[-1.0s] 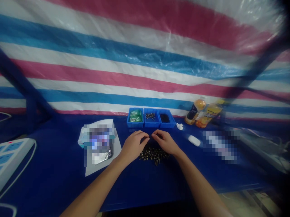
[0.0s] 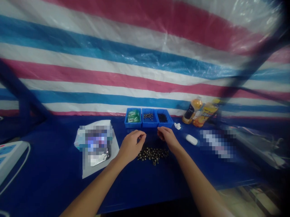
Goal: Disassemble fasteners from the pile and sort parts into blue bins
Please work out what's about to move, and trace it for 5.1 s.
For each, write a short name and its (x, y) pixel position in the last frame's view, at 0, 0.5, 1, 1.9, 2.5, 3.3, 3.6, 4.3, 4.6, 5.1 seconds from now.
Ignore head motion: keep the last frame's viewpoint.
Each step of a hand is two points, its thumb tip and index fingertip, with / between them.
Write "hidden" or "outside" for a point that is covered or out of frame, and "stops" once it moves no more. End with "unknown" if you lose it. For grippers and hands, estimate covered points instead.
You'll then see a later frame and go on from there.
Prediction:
left hand: (145, 136)/(148, 137) (143, 135)/(145, 136) (143, 139)/(144, 141) (147, 138)/(150, 137) (145, 134)/(146, 126) (142, 138)/(143, 138) (145, 142)/(143, 140) (145, 144)/(144, 140) (147, 139)/(147, 137) (148, 139)/(150, 138)
right hand: (158, 127)/(159, 133) (153, 137)/(150, 135) (150, 143)/(147, 144) (151, 135)/(150, 137) (159, 128)/(158, 134) (151, 145)/(148, 145) (152, 139)/(150, 139) (154, 136)/(150, 133) (153, 135)/(150, 133) (152, 134)/(151, 134)

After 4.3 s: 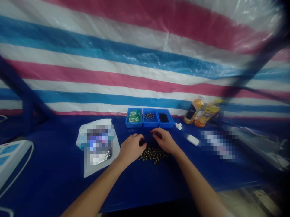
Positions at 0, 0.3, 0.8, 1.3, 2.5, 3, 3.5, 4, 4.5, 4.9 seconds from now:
left hand: (145, 143)/(144, 140) (148, 138)/(147, 136) (149, 139)/(151, 138) (148, 139)/(150, 138) (144, 135)/(147, 135) (145, 137)/(146, 136) (145, 142)/(147, 142) stops
right hand: (155, 136)/(151, 132) (154, 134)/(150, 132) (153, 134)/(151, 134) (152, 134)/(153, 139) (160, 128)/(161, 131) (156, 130)/(155, 129) (150, 144)/(145, 143) (150, 141)/(149, 142) (159, 128)/(159, 136) (161, 130)/(161, 135)

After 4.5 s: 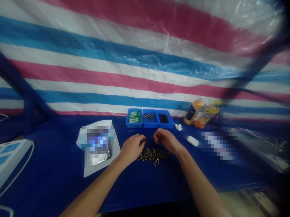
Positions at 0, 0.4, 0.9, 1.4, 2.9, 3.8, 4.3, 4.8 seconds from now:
left hand: (144, 141)/(147, 141) (144, 142)/(147, 141) (150, 139)/(151, 138) (146, 135)/(149, 134) (147, 138)/(149, 138) stops
right hand: (159, 129)/(159, 137) (161, 131)/(161, 136) (153, 133)/(151, 139) (162, 126)/(160, 128) (158, 137)/(161, 138) (155, 141)/(154, 140) (151, 142)/(151, 136) (150, 141)/(148, 134)

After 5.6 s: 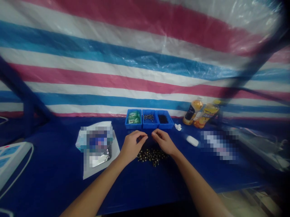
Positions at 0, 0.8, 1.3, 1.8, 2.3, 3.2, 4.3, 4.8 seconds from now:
small dark metal fastener: hidden hidden hidden hidden hidden hidden (150, 137) (156, 137)
left hand: (146, 137)/(148, 137) (145, 134)/(148, 136) (142, 134)/(144, 135) (140, 141)/(142, 141) (141, 143)/(143, 144) (143, 141)/(145, 141) (148, 138)/(149, 137) (148, 140)/(150, 134)
right hand: (153, 133)/(153, 138) (160, 129)/(161, 134) (158, 129)/(157, 131) (147, 144)/(142, 144) (147, 144)/(145, 143) (150, 140)/(147, 141) (151, 139)/(149, 137) (157, 139)/(156, 136)

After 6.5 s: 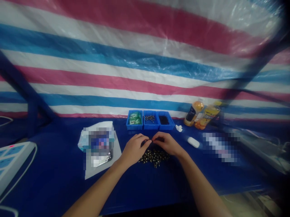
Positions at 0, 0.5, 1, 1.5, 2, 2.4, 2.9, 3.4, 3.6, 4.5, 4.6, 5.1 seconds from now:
left hand: (150, 141)/(151, 141) (150, 141)/(151, 144) (148, 139)/(149, 140) (143, 139)/(145, 139) (143, 143)/(145, 144) (142, 143)/(144, 145) (142, 144)/(144, 144) (147, 143)/(150, 143) (148, 142)/(149, 142) (146, 137)/(147, 135) stops
right hand: (154, 141)/(152, 141) (152, 139)/(153, 143) (159, 131)/(161, 137) (155, 137)/(153, 136) (149, 143)/(147, 143) (148, 145)/(147, 145) (151, 146)/(151, 145) (153, 146)/(152, 146) (154, 142)/(152, 141) (150, 137)/(149, 139) (150, 137)/(150, 141) (152, 136)/(153, 141)

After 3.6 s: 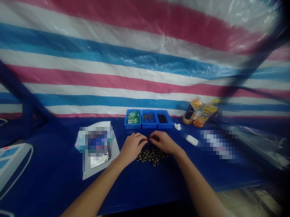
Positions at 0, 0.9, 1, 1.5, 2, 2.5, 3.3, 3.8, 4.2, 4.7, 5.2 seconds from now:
left hand: (147, 141)/(148, 141) (145, 136)/(145, 135) (145, 136)/(146, 135) (145, 135)/(146, 134) (145, 137)/(147, 136) (146, 138)/(148, 137) (139, 133)/(133, 134) (133, 130)/(129, 132) (145, 139)/(147, 138) (144, 139)/(144, 138) (134, 133)/(130, 131)
right hand: (152, 141)/(150, 140) (149, 136)/(148, 138) (149, 136)/(149, 141) (151, 135)/(152, 140) (163, 130)/(162, 132) (157, 129)/(154, 128) (154, 132)/(155, 136) (154, 132)/(154, 134) (157, 131)/(156, 131) stops

